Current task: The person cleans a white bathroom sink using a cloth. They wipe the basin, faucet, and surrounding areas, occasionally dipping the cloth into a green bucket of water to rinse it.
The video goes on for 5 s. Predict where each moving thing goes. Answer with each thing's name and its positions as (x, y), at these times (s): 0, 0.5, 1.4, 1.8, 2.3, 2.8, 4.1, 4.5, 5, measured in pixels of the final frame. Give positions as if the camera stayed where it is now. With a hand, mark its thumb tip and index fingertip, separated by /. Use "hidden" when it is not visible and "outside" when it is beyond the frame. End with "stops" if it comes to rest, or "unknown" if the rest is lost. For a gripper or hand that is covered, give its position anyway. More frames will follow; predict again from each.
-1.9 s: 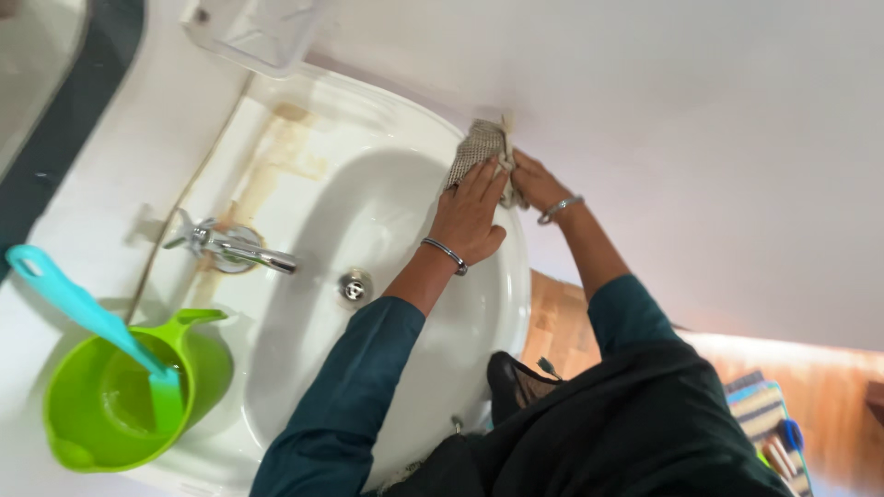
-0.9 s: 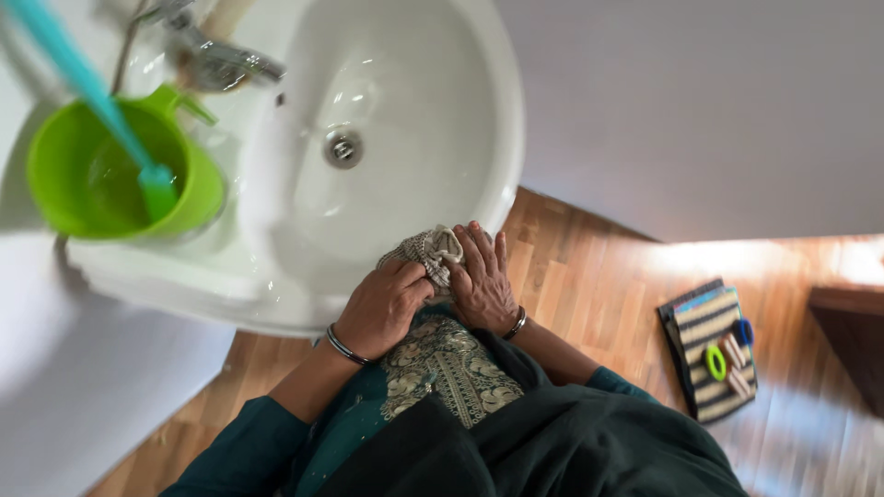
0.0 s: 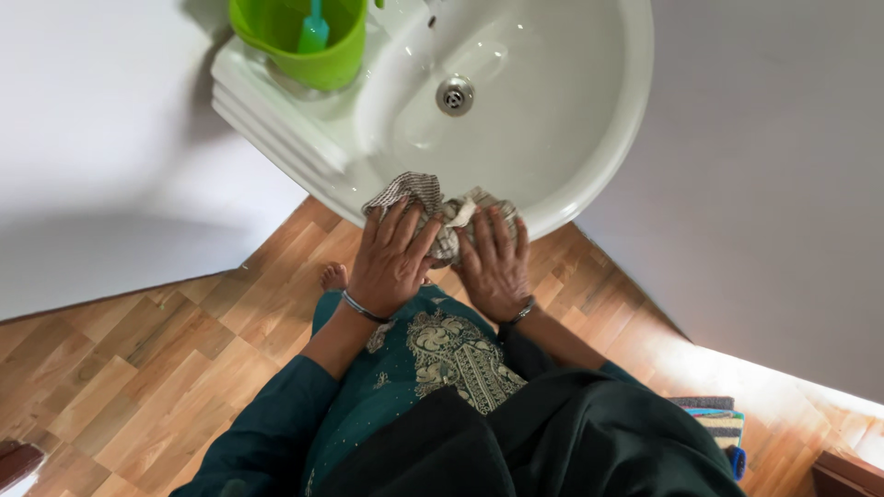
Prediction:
beige checked cloth: (442, 217) (323, 137) (344, 176) (414, 168) (422, 89) (475, 28) hidden (378, 152) (475, 81)
green plastic mug with turquoise brush: (300, 30) (300, 30) (300, 30) (300, 30) (300, 30) (300, 30) outside (325, 7) (333, 11)
left hand: (437, 257)/(436, 215) (313, 191)/(307, 145) (329, 242)/(329, 201) (412, 211)/(410, 168) (423, 137)/(425, 96) (470, 109)/(475, 85) outside (271, 21)/outside (297, 63)/(281, 64)
right hand: (451, 267)/(462, 227) (329, 184)/(322, 160) (359, 242)/(347, 223) (423, 218)/(432, 199) (424, 169)/(427, 159) (507, 54)/(498, 7) (345, 136)/(305, 95) (394, 209)/(367, 163) (472, 120)/(481, 74)

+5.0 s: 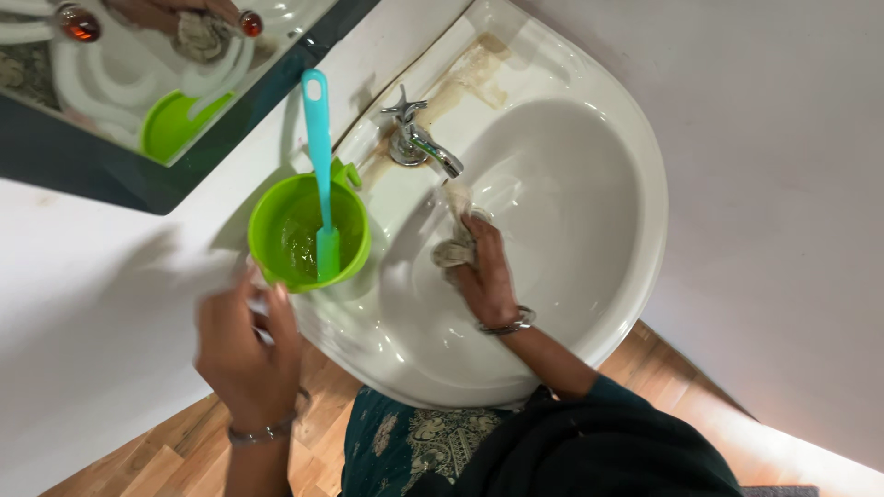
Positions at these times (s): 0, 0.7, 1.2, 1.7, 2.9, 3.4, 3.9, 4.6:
beige checked cloth: (457, 237) (452, 149) (485, 90) (598, 145) (534, 248) (481, 318) (546, 180) (416, 239)
left hand: (279, 289)/(264, 292) (505, 224)/(490, 185) (544, 191)/(517, 145) (553, 232)/(542, 191) (513, 275)/(527, 240) (500, 361)/(491, 342) (539, 243)/(543, 201) (440, 305)/(416, 282)
right hand: (457, 271)/(462, 232) (446, 178)/(435, 147) (482, 127)/(472, 63) (586, 177)/(620, 105) (524, 291)/(545, 259) (516, 349)/(519, 350) (574, 203)/(577, 168) (420, 254)/(429, 205)

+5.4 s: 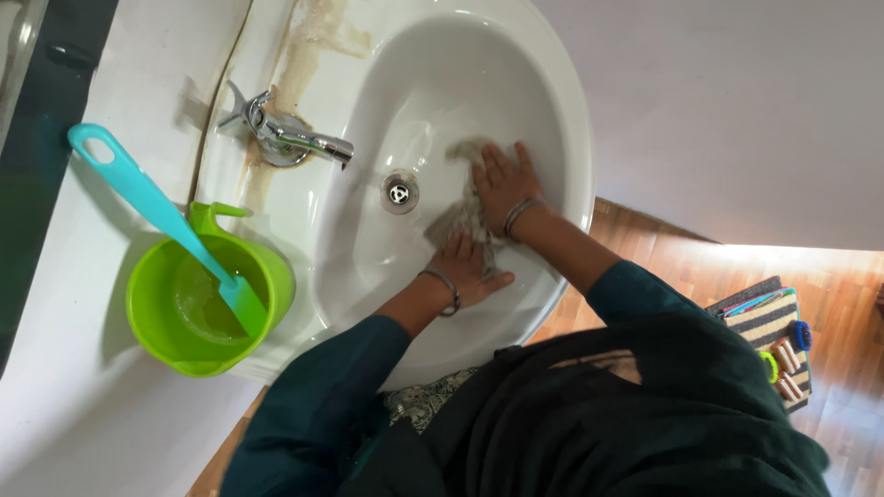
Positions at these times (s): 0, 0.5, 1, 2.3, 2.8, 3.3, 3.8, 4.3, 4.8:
beige checked cloth: (467, 210) (377, 251) (398, 271) (515, 287) (571, 202) (499, 13) outside (518, 45) (562, 202)
left hand: (510, 279)/(478, 238) (444, 302)/(401, 300) (465, 313)/(428, 303) (508, 332)/(495, 296) (567, 258)/(582, 208) (532, 57)/(519, 3) outside (542, 92)/(538, 42) (557, 258)/(581, 217)
right hand: (486, 208)/(472, 166) (401, 260)/(368, 211) (429, 285)/(394, 252) (540, 316)/(538, 279) (584, 251)/(581, 221) (544, 22)/(519, 8) outside (547, 62)/(534, 42) (560, 247)/(560, 219)

